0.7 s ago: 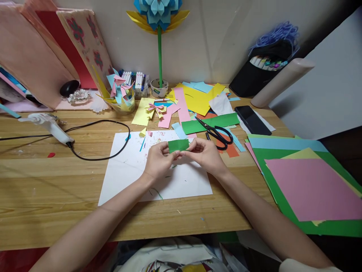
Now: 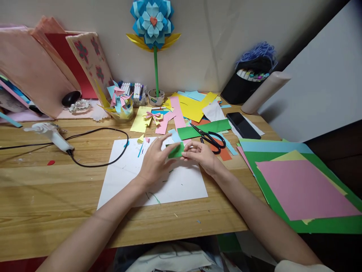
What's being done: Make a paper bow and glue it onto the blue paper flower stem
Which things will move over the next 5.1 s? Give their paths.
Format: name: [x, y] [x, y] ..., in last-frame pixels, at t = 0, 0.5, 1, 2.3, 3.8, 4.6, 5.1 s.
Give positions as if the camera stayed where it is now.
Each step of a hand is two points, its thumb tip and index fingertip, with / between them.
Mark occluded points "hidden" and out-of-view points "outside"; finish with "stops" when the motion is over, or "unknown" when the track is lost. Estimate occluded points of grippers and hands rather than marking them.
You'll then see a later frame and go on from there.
small green paper square: [177, 150] [178, 158] [177, 158] [177, 160] [175, 160] [178, 161] [175, 159]
left hand: [175, 158]/[178, 143] [174, 155]/[177, 158] [171, 157]/[174, 160] [171, 160]/[172, 163] [172, 155]/[170, 156] [175, 166]/[178, 160] [178, 175]/[175, 167]
right hand: [183, 153]/[186, 150] [181, 150]/[180, 152] [180, 154]/[178, 149] [183, 162]/[178, 162] [180, 161]/[175, 157] [181, 160]/[176, 157] [180, 162]/[176, 161]

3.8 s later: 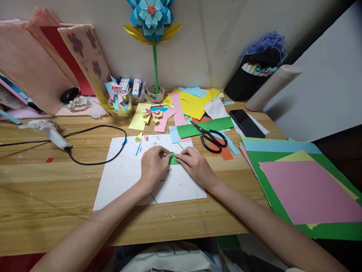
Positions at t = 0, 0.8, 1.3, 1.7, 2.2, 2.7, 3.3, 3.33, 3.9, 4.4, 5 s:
left hand: [171, 154]/[169, 155] [173, 166]/[176, 159] [176, 174]/[174, 166] [169, 165]/[170, 162] [175, 158]/[171, 158] [168, 161]/[169, 165] [166, 163]/[168, 164] [166, 163]/[168, 164] [167, 163]/[165, 164] [169, 162]/[165, 164] [168, 165]/[166, 167]
right hand: [179, 160]/[174, 156] [179, 159]/[174, 156] [178, 161]/[174, 160] [175, 160]/[174, 159] [175, 159]/[175, 156] [179, 160]/[176, 163] [175, 163]/[173, 165] [175, 162]/[174, 165] [173, 161]/[176, 160] [173, 163]/[176, 161] [172, 164]/[174, 163]

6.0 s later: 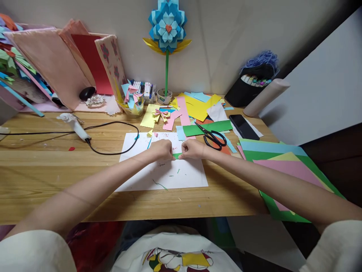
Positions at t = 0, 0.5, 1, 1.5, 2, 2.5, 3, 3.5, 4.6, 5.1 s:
small green paper square: [177, 156] [177, 156] [173, 149] [167, 148] [168, 149] [167, 150] [166, 151] [166, 151] [170, 151] [170, 152]
left hand: [173, 159]/[170, 157] [173, 160]/[174, 156] [171, 150]/[171, 153] [169, 147]/[170, 149] [170, 149]/[169, 149] [171, 148]/[172, 152] [169, 148]/[168, 151] [170, 149]/[169, 152] [169, 149]/[169, 147] [171, 150]/[170, 150]
right hand: [179, 158]/[186, 155] [176, 155]/[183, 154] [175, 150]/[174, 149] [170, 148]/[169, 148] [173, 149]/[167, 149] [173, 151]/[170, 152] stops

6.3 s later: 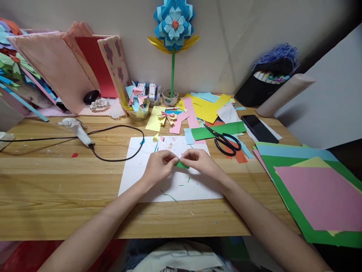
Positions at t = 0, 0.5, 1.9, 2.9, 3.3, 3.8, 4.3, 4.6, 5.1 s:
small green paper square: [180, 164] [180, 161] [182, 166] [182, 170] [183, 171] [183, 172] [182, 171] [182, 171] [180, 165]
left hand: [178, 159]/[179, 163] [183, 160]/[179, 162] [182, 162]/[180, 164] [184, 166]/[181, 170] [185, 167]/[183, 171] [185, 167]/[182, 170] [185, 166]/[181, 169] [183, 166]/[180, 169] [182, 162]/[180, 164]
right hand: [181, 161]/[182, 162] [181, 160]/[182, 162] [184, 161]/[183, 163] [185, 166]/[184, 168] [184, 167]/[185, 169] [184, 168]/[186, 168] [184, 166]/[185, 168] [183, 166]/[184, 167] [183, 161]/[183, 162]

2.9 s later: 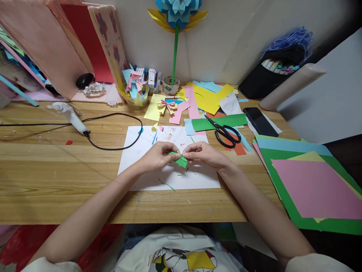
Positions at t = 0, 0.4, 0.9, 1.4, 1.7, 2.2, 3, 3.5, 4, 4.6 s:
small green paper square: [180, 160] [182, 161] [182, 162] [181, 161] [180, 161] [179, 155] [181, 151] [179, 164] [177, 168] [180, 168]
left hand: [183, 156]/[180, 160] [184, 156]/[182, 160] [184, 156]/[181, 159] [184, 156]/[179, 159] [182, 156]/[179, 159] [181, 151]/[178, 154] [182, 147]/[180, 149] [176, 162]/[176, 162] [177, 166]/[175, 166] [177, 162]/[174, 167]
right hand: [184, 156]/[183, 159] [183, 156]/[184, 159] [183, 158]/[185, 158] [184, 156]/[184, 158] [182, 156]/[183, 157] [182, 151]/[182, 153] [182, 148]/[182, 148] [182, 161]/[181, 161] [181, 165]/[179, 166] [181, 164]/[181, 165]

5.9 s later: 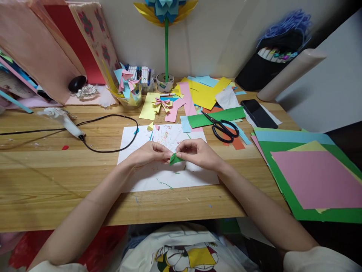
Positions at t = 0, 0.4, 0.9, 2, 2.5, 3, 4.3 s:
small green paper square: [175, 159] [176, 158] [177, 159] [176, 153] [174, 146] [174, 154] [167, 148]
left hand: [174, 157]/[172, 159] [175, 157]/[172, 159] [173, 156]/[172, 160] [176, 152]/[172, 152] [176, 146]/[171, 145] [179, 148]/[175, 152] [170, 141]/[169, 145]
right hand: [177, 156]/[177, 156] [177, 156]/[177, 156] [177, 156]/[178, 157] [177, 150]/[177, 152] [177, 146]/[178, 146] [178, 145]/[176, 146] [177, 150]/[163, 143]

